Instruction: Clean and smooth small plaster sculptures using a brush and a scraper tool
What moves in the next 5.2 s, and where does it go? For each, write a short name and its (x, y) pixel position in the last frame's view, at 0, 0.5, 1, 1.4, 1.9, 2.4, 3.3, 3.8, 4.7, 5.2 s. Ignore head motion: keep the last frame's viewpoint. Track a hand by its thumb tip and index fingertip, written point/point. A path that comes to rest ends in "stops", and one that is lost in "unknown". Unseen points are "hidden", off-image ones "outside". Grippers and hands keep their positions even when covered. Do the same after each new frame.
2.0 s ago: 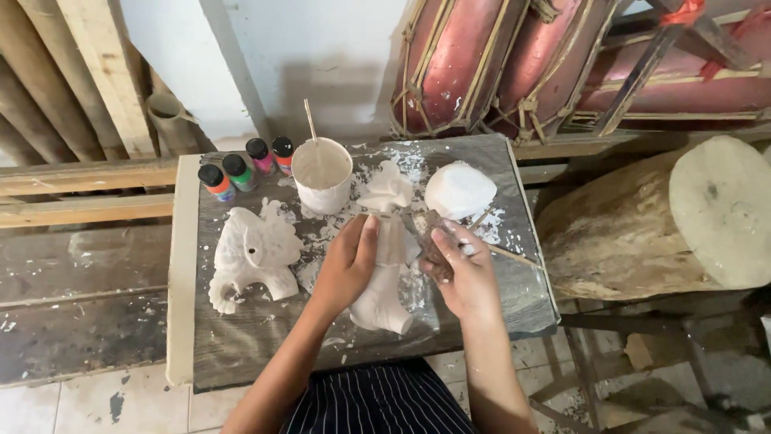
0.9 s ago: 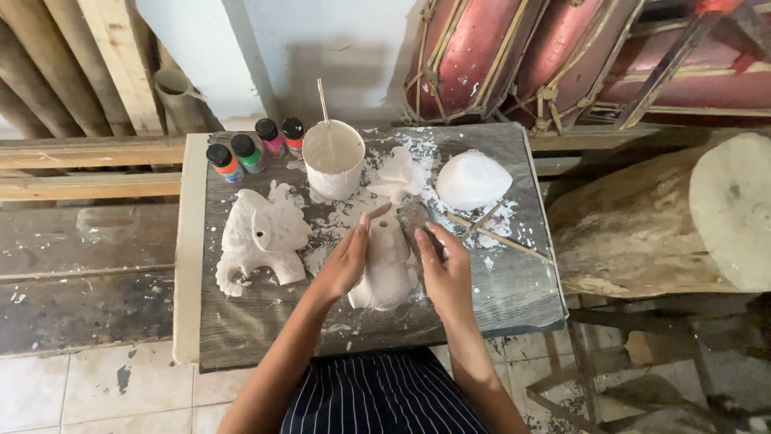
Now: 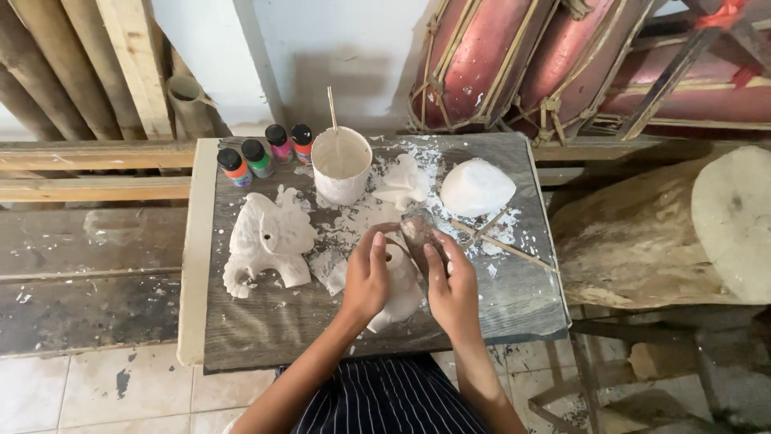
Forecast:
white plaster torso sculpture: (398, 283) (394, 240) (419, 245) (419, 250) (416, 250) (406, 238) (402, 243) (387, 231) (415, 252) (460, 285)
reddish-brown sandpaper piece: (420, 239) (410, 239) (432, 238) (428, 233) (421, 221) (431, 250) (425, 228) (417, 268) (471, 238) (494, 225)
left hand: (378, 231)/(399, 218) (378, 220)/(389, 232) (407, 233)/(416, 237) (407, 232)/(415, 234) (404, 229)/(408, 241) (385, 209)/(401, 226) (375, 218)/(397, 225) (351, 198)/(383, 204) (352, 208)/(374, 209) (428, 275)/(432, 238)
right hand: (433, 249)/(430, 231) (418, 280)/(415, 247) (449, 278)/(439, 240) (447, 276)/(433, 234) (438, 264)/(425, 228) (435, 278)/(441, 251) (426, 272)/(426, 243) (427, 293)/(414, 264) (462, 261)/(476, 246) (478, 244)/(487, 228)

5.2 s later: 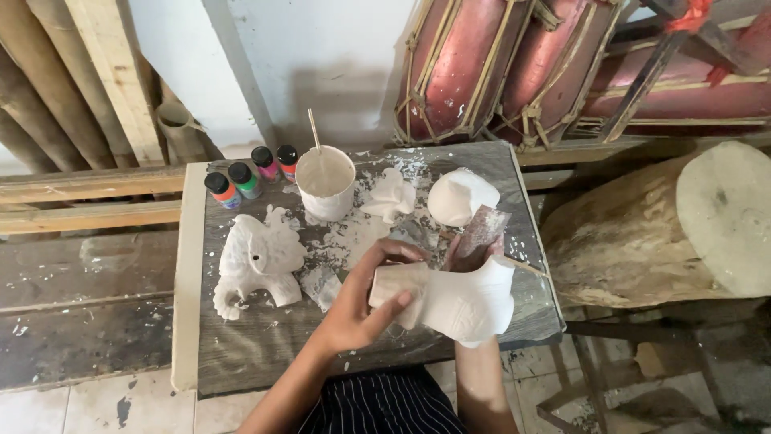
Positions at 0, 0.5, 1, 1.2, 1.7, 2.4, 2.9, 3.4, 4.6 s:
white plaster torso sculpture: (446, 299) (458, 305) (443, 255) (439, 252) (393, 241) (380, 227) (379, 218) (390, 216) (383, 189)
reddish-brown sandpaper piece: (478, 236) (486, 232) (498, 219) (484, 200) (483, 206) (433, 275) (411, 279) (417, 256) (409, 252)
left hand: (408, 292)/(412, 255) (388, 266)/(413, 280) (375, 272)/(398, 268) (402, 315)/(410, 274) (421, 311)/(411, 278) (375, 259)/(393, 262) (376, 260)/(377, 264) (386, 256)/(388, 257) (374, 232)/(376, 234)
right hand: (463, 256)/(473, 239) (481, 246)/(486, 225) (504, 249)/(505, 224) (499, 225)/(501, 208) (492, 215)/(496, 199) (411, 292)/(412, 275) (417, 297)/(399, 281) (419, 275)/(401, 263) (407, 280)/(394, 263)

